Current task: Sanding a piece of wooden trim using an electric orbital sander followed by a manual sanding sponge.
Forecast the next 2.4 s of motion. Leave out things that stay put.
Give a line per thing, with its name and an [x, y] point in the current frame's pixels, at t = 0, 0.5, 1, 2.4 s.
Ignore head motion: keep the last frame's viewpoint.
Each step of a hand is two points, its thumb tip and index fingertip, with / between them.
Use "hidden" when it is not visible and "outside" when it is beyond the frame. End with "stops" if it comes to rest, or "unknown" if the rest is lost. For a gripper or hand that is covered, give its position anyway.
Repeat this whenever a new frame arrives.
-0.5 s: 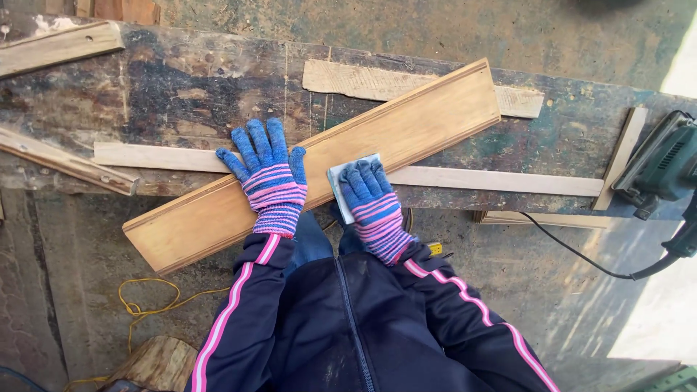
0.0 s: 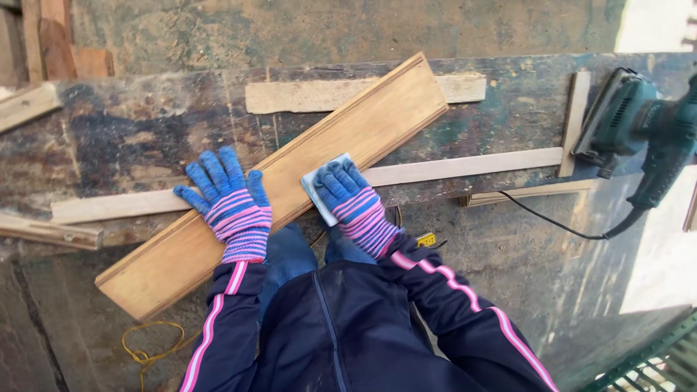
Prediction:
pale blue sanding sponge: [331, 187] [364, 173] [309, 187] [363, 114]
left hand: [262, 176]/[227, 150] [262, 177]/[227, 152] [261, 178]/[228, 153] [248, 168]/[187, 162]
right hand: [345, 186]/[338, 160] [374, 171]/[368, 150] [314, 195]/[302, 173] [364, 127]/[344, 117]

